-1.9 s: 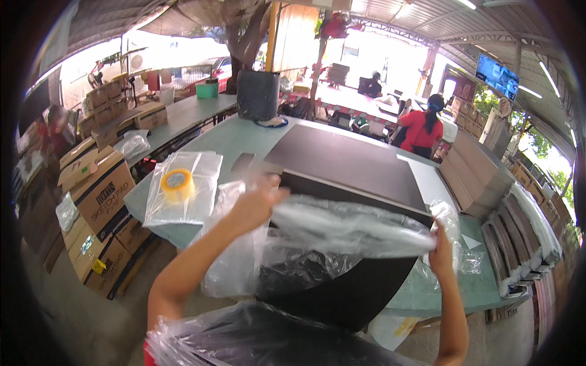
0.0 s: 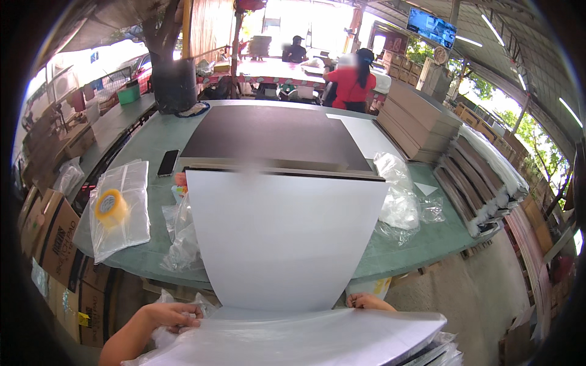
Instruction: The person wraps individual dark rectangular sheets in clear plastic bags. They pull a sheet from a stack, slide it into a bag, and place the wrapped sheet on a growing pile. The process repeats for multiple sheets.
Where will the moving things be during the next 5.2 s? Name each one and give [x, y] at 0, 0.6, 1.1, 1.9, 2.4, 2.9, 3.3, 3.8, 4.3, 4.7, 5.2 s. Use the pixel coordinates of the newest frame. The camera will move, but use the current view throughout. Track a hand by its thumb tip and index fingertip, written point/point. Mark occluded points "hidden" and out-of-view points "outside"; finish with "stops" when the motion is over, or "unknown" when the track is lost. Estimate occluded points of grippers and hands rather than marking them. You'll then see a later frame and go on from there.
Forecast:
black and white board sheet: [307, 339] [289, 303] [282, 345] [283, 355] stops
clear plastic bag: [307, 334] [289, 305] [282, 340] [283, 355] stops
clear plastic bag: hidden hidden hidden [259, 295] [267, 292] [276, 292] [212, 266] [229, 261] [267, 272] [286, 297] [255, 279]
left hand: [199, 325]/[197, 325] [206, 311]/[205, 307] [243, 324]/[248, 321] [264, 260]/[260, 260] [273, 285]/[279, 265] [122, 279]/[122, 276] [261, 280]/[262, 274] [165, 234]/[159, 223] [286, 292]/[287, 288] [254, 314]/[260, 314] [209, 277]/[206, 265]
right hand: [356, 312]/[355, 312] [354, 304]/[352, 308] [319, 329]/[310, 321] [286, 295]/[278, 290] [287, 270]/[284, 279] [378, 257]/[370, 255] [288, 278]/[285, 284] [323, 266]/[319, 274] [322, 282]/[313, 275] [356, 307]/[328, 318] [353, 331]/[346, 317]

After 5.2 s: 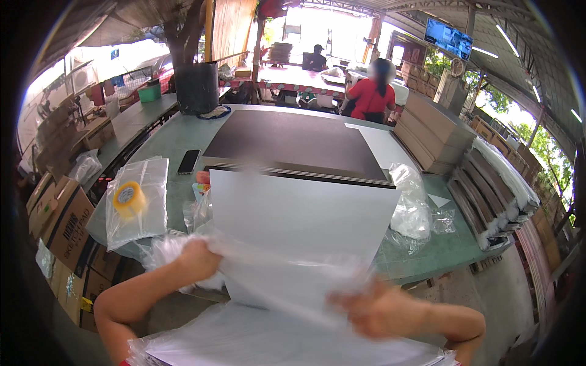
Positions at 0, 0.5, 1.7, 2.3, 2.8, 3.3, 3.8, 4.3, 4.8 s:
black and white board sheet: [298, 233] [298, 233] [294, 242] [290, 320] [284, 351] [292, 345] stops
clear plastic bag: [270, 273] [290, 264] [294, 219] [299, 327] [284, 342] [292, 345] stops
clear plastic bag: hidden hidden hidden hidden hidden [260, 288] [285, 281] [279, 291] [279, 287]
left hand: [224, 272]/[222, 260] [232, 316]/[232, 304] [194, 201]/[198, 176] [224, 313]/[223, 313] [249, 330]/[255, 328] [273, 239]/[275, 245] [300, 287]/[295, 259] [297, 288]/[291, 253] [282, 270]/[278, 266]
right hand: [358, 330]/[353, 316] [381, 247]/[379, 240] [417, 219]/[412, 208] [342, 312]/[339, 311] [341, 344]/[319, 342] [292, 301]/[293, 304] [300, 289]/[300, 284] [300, 287]/[302, 279] [311, 311]/[310, 306]

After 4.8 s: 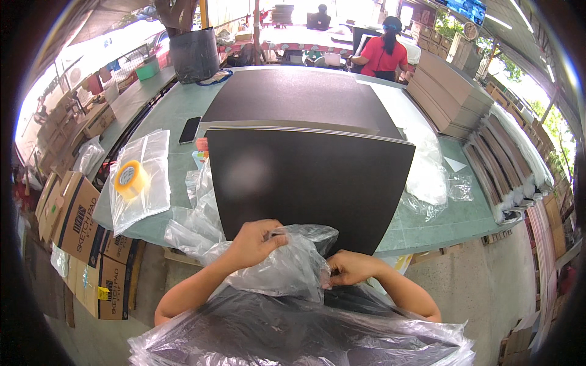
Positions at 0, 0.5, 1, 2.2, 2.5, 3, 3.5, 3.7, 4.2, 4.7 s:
clear plastic bag: [288, 261] [254, 254] [271, 248] [254, 251] [299, 229] [286, 281] [314, 285] [306, 287] [274, 235] [313, 275]
left hand: [290, 242]/[286, 237] [245, 246]/[241, 242] [213, 241]/[210, 231] [318, 282]/[310, 263] [298, 249]/[300, 247] [222, 306]/[233, 307] [289, 277]/[294, 261] [277, 267]/[282, 261] [306, 286]/[307, 249] [245, 283]/[244, 278]
right hand: [323, 286]/[322, 279] [325, 251]/[319, 251] [348, 237]/[344, 241] [365, 250]/[364, 234] [345, 239]/[330, 246] [357, 290]/[351, 285] [344, 302]/[332, 288] [344, 330]/[341, 317] [316, 288]/[318, 291] [394, 294]/[371, 301]

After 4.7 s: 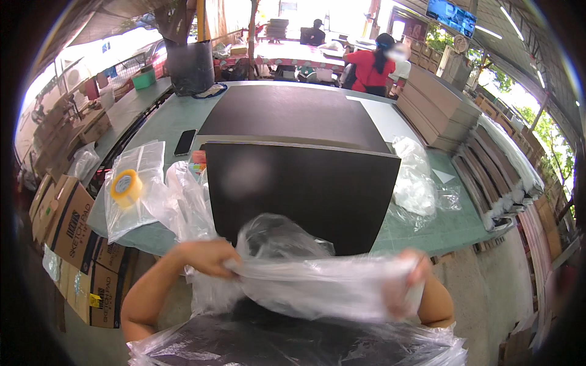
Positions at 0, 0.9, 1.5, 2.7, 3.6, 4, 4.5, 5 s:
black and white board sheet: [300, 206] [300, 206] [290, 220] [292, 237] [294, 301] [294, 335] stops
clear plastic bag: [307, 279] [283, 263] [241, 193] [292, 237] [295, 308] [294, 331] stops
left hand: [242, 289]/[240, 284] [205, 263]/[201, 259] [163, 171]/[163, 157] [212, 278]/[217, 273] [195, 248]/[198, 248] [250, 292]/[253, 289] [245, 220]/[255, 224] [225, 197]/[226, 207]
right hand: [384, 295]/[363, 303] [370, 281]/[369, 274] [391, 197]/[382, 174] [371, 280]/[373, 279] [387, 262]/[380, 273] [332, 301]/[334, 296] [291, 293]/[286, 285] [304, 284]/[296, 279]

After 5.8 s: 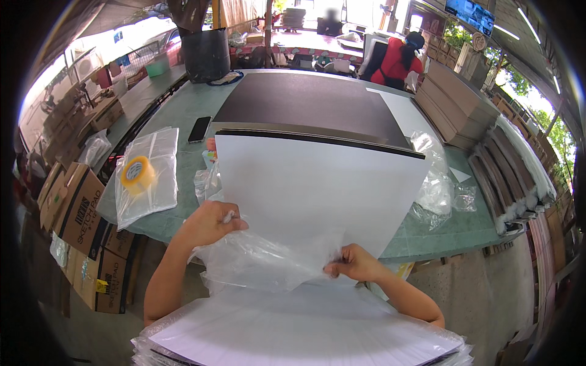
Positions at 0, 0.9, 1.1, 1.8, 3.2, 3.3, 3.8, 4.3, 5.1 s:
black and white board sheet: [316, 203] [316, 203] [316, 203] [316, 203] [316, 203] [316, 203] [316, 203] [316, 203] [319, 229]
clear plastic bag: [270, 261] [292, 251] [292, 250] [262, 258] [337, 277] [309, 263] [326, 237] [305, 200] [330, 215]
left hand: [246, 230]/[235, 224] [287, 255]/[279, 251] [274, 242]/[264, 235] [315, 276]/[305, 268] [262, 321]/[267, 309] [243, 259]/[239, 248] [247, 282]/[246, 273] [189, 207]/[189, 206] [192, 208]/[199, 194]
right hand: [326, 268]/[329, 268] [329, 258]/[327, 262] [335, 244]/[325, 253] [312, 257]/[327, 267] [377, 261]/[372, 246] [378, 298]/[366, 286] [406, 229]/[404, 219] [426, 196]/[428, 182] [424, 222]/[416, 209]

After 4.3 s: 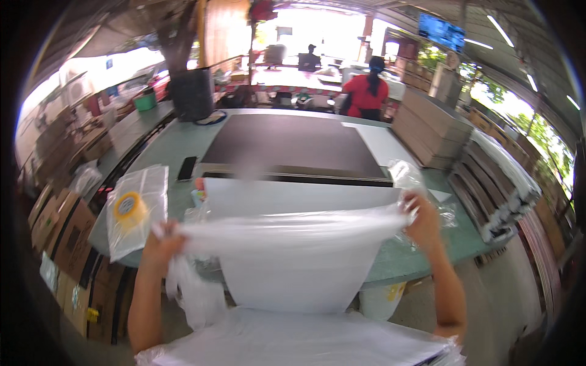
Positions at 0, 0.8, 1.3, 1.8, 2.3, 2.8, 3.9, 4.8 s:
black and white board sheet: [295, 242] [302, 259] [297, 324] [299, 345] [302, 338] stops
clear plastic bag: [284, 233] [308, 245] [306, 329] [300, 338] stops
clear plastic bag: hidden hidden hidden hidden [291, 282] [285, 277] [277, 275] [292, 261]
left hand: [180, 244]/[180, 243] [183, 245]/[189, 233] [236, 313]/[235, 310] [258, 327]/[261, 325] [305, 277]/[300, 252] [266, 252]/[265, 255] [183, 217]/[187, 226] [302, 276]/[291, 276]
right hand: [398, 219]/[397, 205] [400, 242]/[392, 231] [345, 309]/[347, 305] [330, 332]/[319, 327] [295, 288]/[289, 280] [315, 284]/[310, 275] [326, 271]/[324, 275] [319, 286]/[312, 269]

